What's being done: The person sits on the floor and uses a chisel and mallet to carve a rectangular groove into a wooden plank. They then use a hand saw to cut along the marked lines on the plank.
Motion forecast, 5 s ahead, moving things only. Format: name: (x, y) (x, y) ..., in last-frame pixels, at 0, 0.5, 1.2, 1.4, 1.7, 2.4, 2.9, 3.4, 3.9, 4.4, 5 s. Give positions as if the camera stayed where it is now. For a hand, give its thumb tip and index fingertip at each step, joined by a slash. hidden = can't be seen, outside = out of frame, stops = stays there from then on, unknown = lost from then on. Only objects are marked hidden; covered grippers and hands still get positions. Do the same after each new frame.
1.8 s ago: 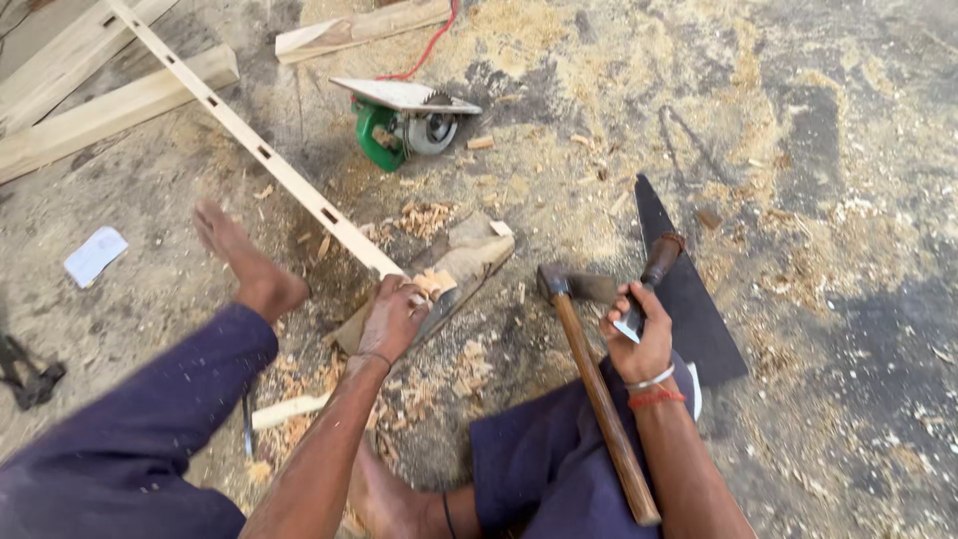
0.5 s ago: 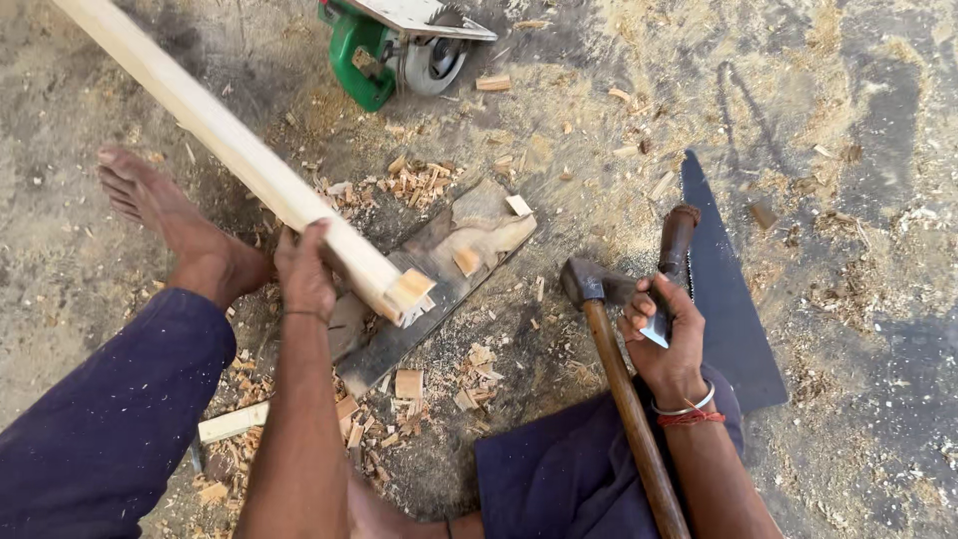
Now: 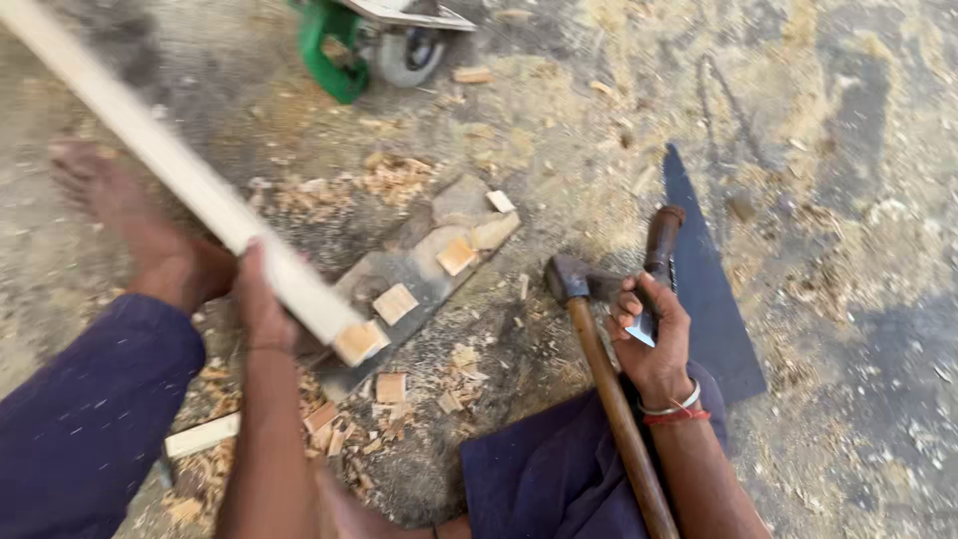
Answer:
long pale wooden plank with mortises: (180, 168) (246, 164) (206, 152) (313, 236) stops
wooden-handled chisel: (656, 273) (653, 269) (635, 259) (637, 257) (640, 255) (666, 265) (435, 244) (389, 202) (413, 182) (402, 193) (422, 205)
adze-style hammer with wooden handle: (606, 382) (606, 382) (606, 382) (606, 382) (606, 382) (606, 382) (606, 382) (625, 380) (626, 380) (628, 383) (624, 338)
small square wood offcut: (358, 341) (416, 285) (470, 376) (489, 406) stops
left hand: (253, 236)/(275, 233) (297, 197)/(316, 196) (400, 331)/(412, 289) (468, 436)/(474, 394) (417, 486)/(412, 429) (443, 451)/(442, 404) (436, 217)/(447, 211) (420, 194)/(409, 140) (457, 189)/(442, 180) (451, 197)/(433, 193) (464, 216)/(436, 175)
right hand: (650, 277)/(633, 285) (645, 275)/(629, 284) (630, 264)/(615, 273) (630, 259)/(613, 266) (639, 251)/(614, 264) (678, 268)/(638, 276) (501, 328)/(515, 313) (594, 316)/(593, 320) (594, 312)/(594, 314) (593, 312)/(593, 312) (598, 252)/(595, 261)

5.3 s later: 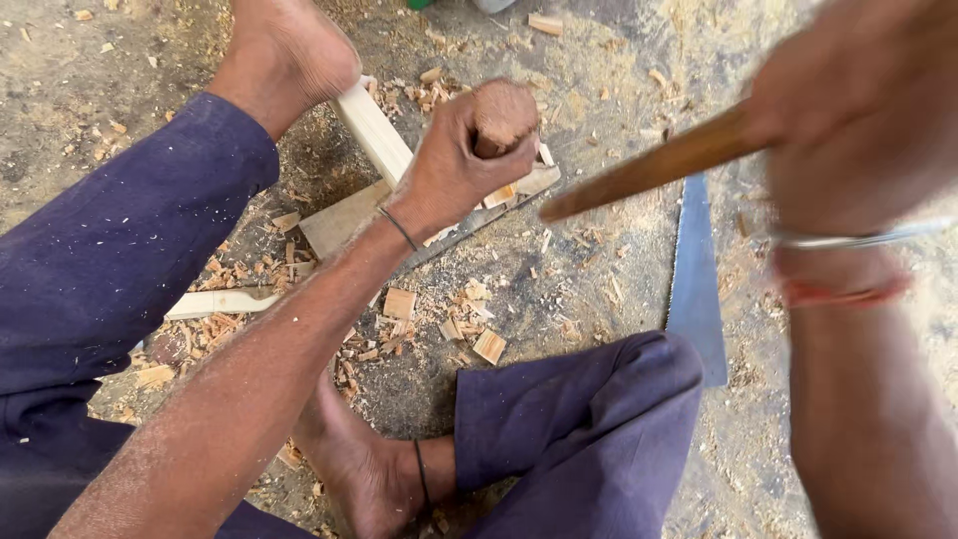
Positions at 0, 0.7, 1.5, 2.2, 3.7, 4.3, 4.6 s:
wooden-handled chisel: (498, 129) (466, 180) (471, 118) (453, 115) (450, 138) (423, 171) (429, 116)
adze-style hammer with wooden handle: (733, 132) (593, 199) (665, 265) (672, 253) (583, 120) (543, 190) (620, 143)
left hand: (535, 154)/(520, 124) (507, 193)/(497, 170) (512, 140)/(488, 123) (504, 125)/(479, 119) (489, 158)/(466, 128) (474, 178)/(458, 134) (482, 130)/(464, 127)
right hand: (738, 103)/(751, 108) (549, 194)/(560, 181) (618, 229)/(625, 260) (623, 214)/(630, 250) (550, 126)/(564, 141) (527, 197)/(538, 181) (564, 178)/(576, 172)

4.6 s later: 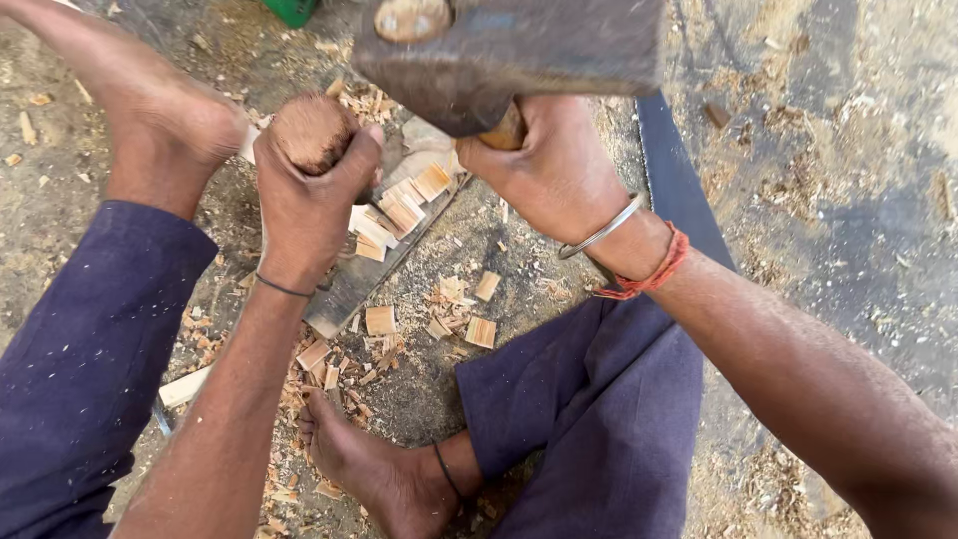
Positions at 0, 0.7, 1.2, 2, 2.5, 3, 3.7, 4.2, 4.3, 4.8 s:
wooden-handled chisel: (314, 141) (323, 129) (332, 122) (340, 166) (353, 188) (242, 186) (301, 216) (330, 198) (326, 183) (329, 192)
adze-style hammer with wooden handle: (501, 97) (518, 118) (511, 75) (461, 112) (461, 142) (604, 206) (621, 207) (602, 186) (581, 158) (434, 112)
left hand: (371, 134)/(356, 137) (370, 108)/(360, 125) (380, 111)/(367, 119) (398, 159)/(378, 177) (405, 178)/(391, 156) (290, 144)/(262, 132) (366, 199)/(341, 194) (381, 179)/(357, 177) (384, 173)/(360, 173) (382, 179)/(357, 185)
right hand: (470, 151)/(483, 140) (475, 160)/(478, 134) (480, 94)/(487, 70) (438, 152)/(447, 108) (454, 167)/(455, 139) (537, 201)/(553, 210) (561, 190)/(580, 204) (528, 182)/(550, 196) (512, 165)/(533, 181) (414, 154)/(444, 152)

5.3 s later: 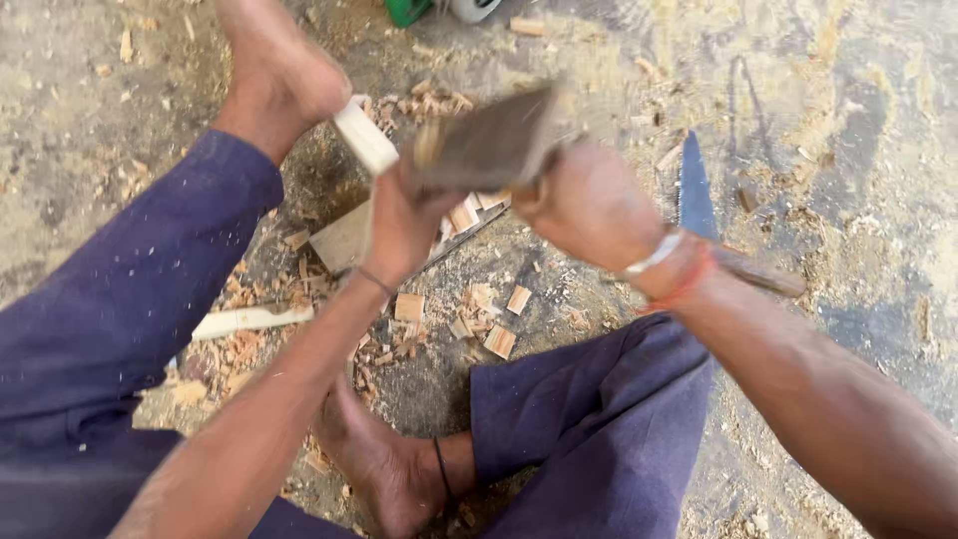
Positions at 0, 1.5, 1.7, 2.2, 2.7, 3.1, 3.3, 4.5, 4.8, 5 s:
wooden-handled chisel: (425, 183) (359, 183) (359, 183) (368, 201) (376, 185) (389, 184) (417, 175) (452, 153) (472, 138) (478, 134)
adze-style hammer with wooden handle: (524, 172) (652, 234) (652, 234) (657, 233) (634, 233) (532, 200) (561, 161) (518, 156) (566, 124) (549, 132)
left hand: (465, 173)/(461, 159) (383, 171)/(359, 166) (383, 173)/(360, 169) (415, 190)/(393, 193) (433, 176)/(417, 172) (464, 188)/(442, 157) (464, 182)/(443, 198) (504, 167)/(478, 142) (515, 165)/(468, 105) (515, 162)/(479, 123)
right hand: (518, 171)/(542, 189) (585, 212)/(596, 233) (590, 210)/(600, 231) (595, 209)/(605, 230) (576, 210)/(585, 216) (496, 192)/(491, 172) (503, 179)/(510, 163) (484, 165)/(511, 171) (535, 139)/(576, 197) (528, 139)/(566, 194)

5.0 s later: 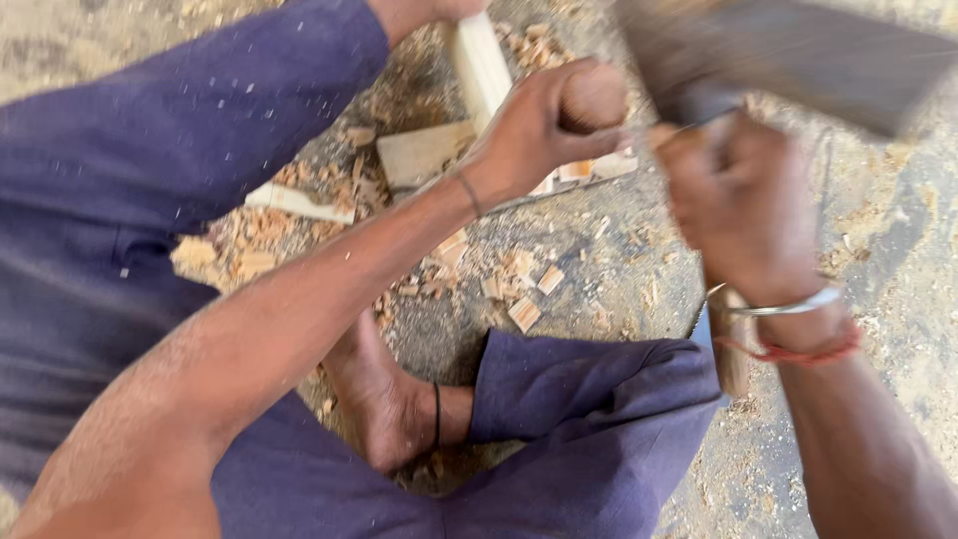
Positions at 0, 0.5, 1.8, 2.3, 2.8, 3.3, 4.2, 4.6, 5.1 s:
wooden-handled chisel: (590, 102) (582, 131) (571, 119) (547, 132) (532, 146) (533, 143) (574, 117) (579, 123) (563, 124)
adze-style hammer with wooden handle: (716, 127) (705, 154) (678, 168) (643, 164) (630, 175) (629, 178) (700, 184) (697, 182) (671, 179)
left hand: (618, 144)/(592, 91) (611, 160)/(602, 110) (615, 154)/(601, 94) (600, 160)/(593, 100) (584, 165)/(577, 136) (587, 168)/(585, 118) (617, 163)/(609, 90) (608, 167)/(603, 98) (600, 166)/(595, 116)
right hand: (687, 126)/(700, 196) (656, 169)/(677, 197) (642, 166)/(668, 178) (635, 179)/(634, 170) (604, 185)/(619, 170) (601, 184)/(608, 157) (648, 181)/(659, 165) (646, 184)/(647, 165) (627, 173)/(639, 157)

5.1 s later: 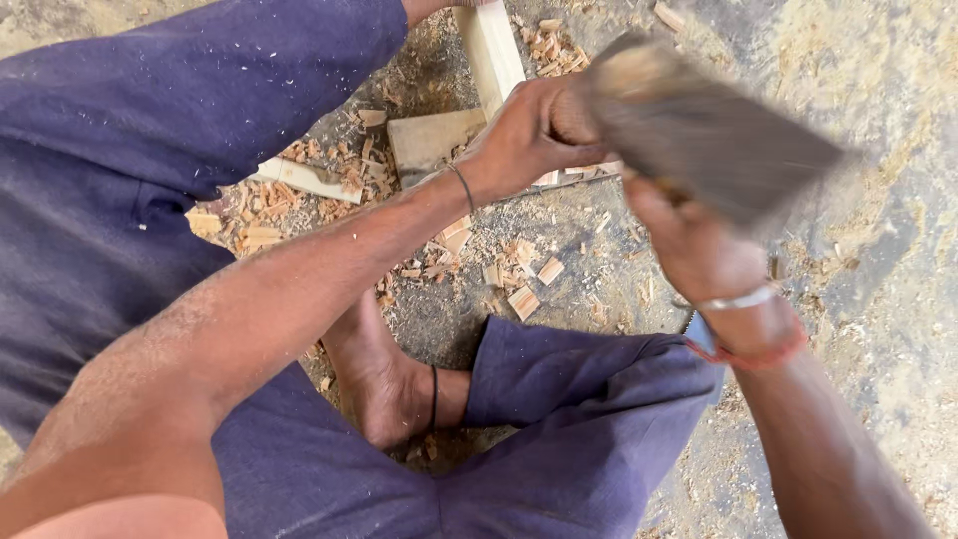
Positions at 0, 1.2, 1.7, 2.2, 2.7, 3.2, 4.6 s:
wooden-handled chisel: (572, 117) (586, 108) (569, 112) (569, 117) (559, 126) (589, 129) (556, 127)
adze-style hammer with wooden handle: (677, 172) (693, 163) (695, 169) (677, 169) (642, 156) (682, 175) (655, 181)
left hand: (606, 160)/(603, 110) (612, 156)/(603, 100) (600, 161)/(591, 121) (599, 159)/(596, 118) (603, 167)/(602, 115) (614, 174)/(610, 118) (583, 165)/(581, 119)
right hand: (634, 165)/(646, 150) (649, 175)/(659, 187) (638, 171)/(654, 142) (626, 169)/(634, 141) (617, 178)/(630, 145) (629, 173)/(637, 165) (612, 183)/(623, 154)

